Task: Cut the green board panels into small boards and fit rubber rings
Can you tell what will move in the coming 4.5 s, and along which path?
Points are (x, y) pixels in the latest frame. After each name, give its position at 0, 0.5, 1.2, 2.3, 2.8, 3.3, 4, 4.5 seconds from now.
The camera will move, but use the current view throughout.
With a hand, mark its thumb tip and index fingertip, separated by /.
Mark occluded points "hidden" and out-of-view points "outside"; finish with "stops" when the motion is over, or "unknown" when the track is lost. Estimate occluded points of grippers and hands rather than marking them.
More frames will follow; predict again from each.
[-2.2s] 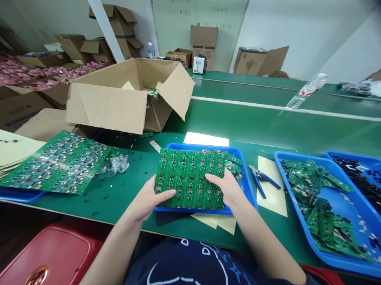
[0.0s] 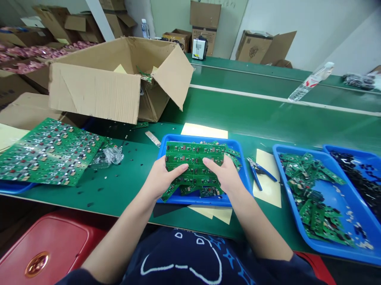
green circuit board panel: (194, 162) (196, 158) (220, 163) (207, 169) (212, 170) (202, 163) (212, 163) (224, 171)
left hand: (189, 164)/(185, 156) (185, 163)/(177, 156) (198, 168)/(187, 156) (201, 168)/(196, 172) (214, 172)/(208, 163) (209, 164)/(191, 173) (213, 163)/(208, 169) (227, 178)/(213, 170)
right hand: (203, 159)/(203, 151) (204, 159)/(206, 159) (238, 149)/(227, 148) (223, 152)/(225, 154) (219, 162)/(223, 174) (225, 158)/(228, 158) (217, 164)/(215, 170) (228, 165)/(231, 172)

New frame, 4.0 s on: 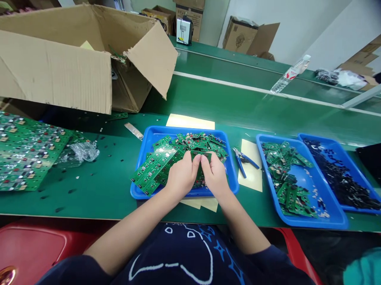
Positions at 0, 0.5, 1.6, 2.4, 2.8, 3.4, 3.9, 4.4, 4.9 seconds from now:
green circuit board panel: (198, 156) (210, 163) hidden hidden hidden hidden hidden hidden hidden
left hand: (198, 156)/(194, 162) (213, 170)/(199, 163) (185, 165)/(177, 172) (195, 178)/(176, 175) (193, 180)/(190, 167) (193, 165)/(189, 171) (193, 168)/(187, 170) (162, 169)/(150, 156) (153, 163)/(149, 151)
right hand: (202, 157)/(201, 162) (214, 156)/(217, 163) (188, 152)/(194, 163) (189, 163)/(196, 172) (207, 153)/(214, 147) (193, 160)/(195, 168) (195, 156)/(196, 164) (196, 160)/(197, 157) (171, 154)/(169, 161)

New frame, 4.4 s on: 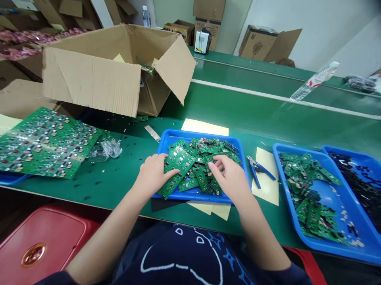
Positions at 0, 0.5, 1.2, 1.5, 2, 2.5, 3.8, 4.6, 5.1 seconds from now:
green circuit board half-panel: (177, 168) (176, 167) (180, 156) (197, 156) (189, 166) (189, 164) (191, 156) (168, 174) (169, 164)
left hand: (177, 169)/(166, 156) (171, 163)/(168, 151) (172, 162)/(163, 166) (164, 166)/(157, 159) (191, 169)/(183, 173) (192, 167)/(186, 172) (196, 159)/(190, 167) (173, 183)/(173, 165) (178, 163)/(176, 164)
right hand: (211, 163)/(211, 160) (188, 156)/(185, 162) (192, 157)/(193, 152) (207, 149)/(211, 146) (198, 157)/(192, 153) (190, 157)/(197, 162) (195, 151)/(200, 154) (174, 171)/(174, 163) (183, 160)/(182, 166)

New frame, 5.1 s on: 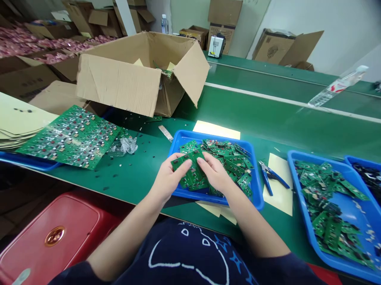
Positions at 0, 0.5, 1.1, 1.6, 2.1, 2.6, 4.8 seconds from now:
large green circuit board panel: (73, 138) (73, 138) (73, 138) (73, 138) (73, 138) (79, 143) hidden
left hand: (193, 162)/(189, 162) (198, 163)/(193, 156) (189, 151)/(193, 152) (191, 155)/(190, 163) (184, 154)/(173, 150) (61, 141)/(43, 140) unknown
right hand: (197, 159)/(195, 165) (200, 158)/(204, 168) (210, 145)/(216, 141) (195, 156)/(197, 161) (197, 150)/(205, 147) (224, 162)/(226, 159) (281, 181)/(269, 177)

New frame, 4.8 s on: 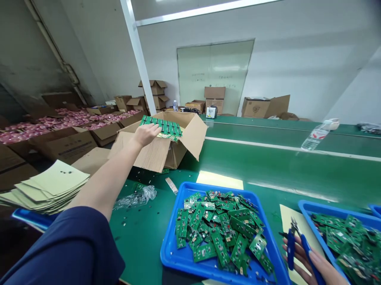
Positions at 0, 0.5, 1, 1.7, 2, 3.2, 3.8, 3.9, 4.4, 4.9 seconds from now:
blue-handled cutters: (299, 245) hidden hidden (246, 221) (245, 223) (235, 229) (235, 228) (234, 228) (233, 239) (232, 240)
large green circuit board panel: hidden (151, 117) (158, 120) (204, 220) (206, 211) (187, 205) (183, 202) (183, 203) (174, 195) (173, 193)

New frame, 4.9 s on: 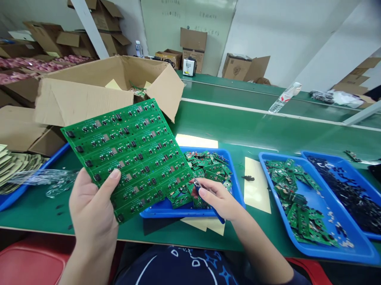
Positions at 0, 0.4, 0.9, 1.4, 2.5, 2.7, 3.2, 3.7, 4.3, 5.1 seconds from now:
blue-handled cutters: (202, 192) (199, 195) (198, 195) (197, 195) (195, 185) (198, 183) (201, 183) (199, 179) (196, 174) (196, 172)
large green circuit board panel: (131, 158) (130, 158) (133, 159) (131, 158) (119, 157) (129, 164) (132, 166) (123, 163) (142, 174) (143, 173)
left hand: (125, 168)/(104, 151) (126, 171)/(102, 153) (127, 169)/(106, 153) (124, 171)/(99, 152) (121, 178)/(90, 157) (123, 175)/(98, 154) (123, 173)/(101, 152) (123, 178)/(101, 158) (129, 180)/(113, 158) (132, 179)/(115, 156)
right hand: (198, 189)/(188, 188) (198, 182)/(189, 193) (198, 186)/(190, 200) (196, 184)/(184, 190) (192, 183)/(187, 190) (197, 186)/(186, 182) (195, 187)/(199, 198) (192, 181)/(185, 178) (196, 179)/(188, 185) (194, 177)/(195, 186)

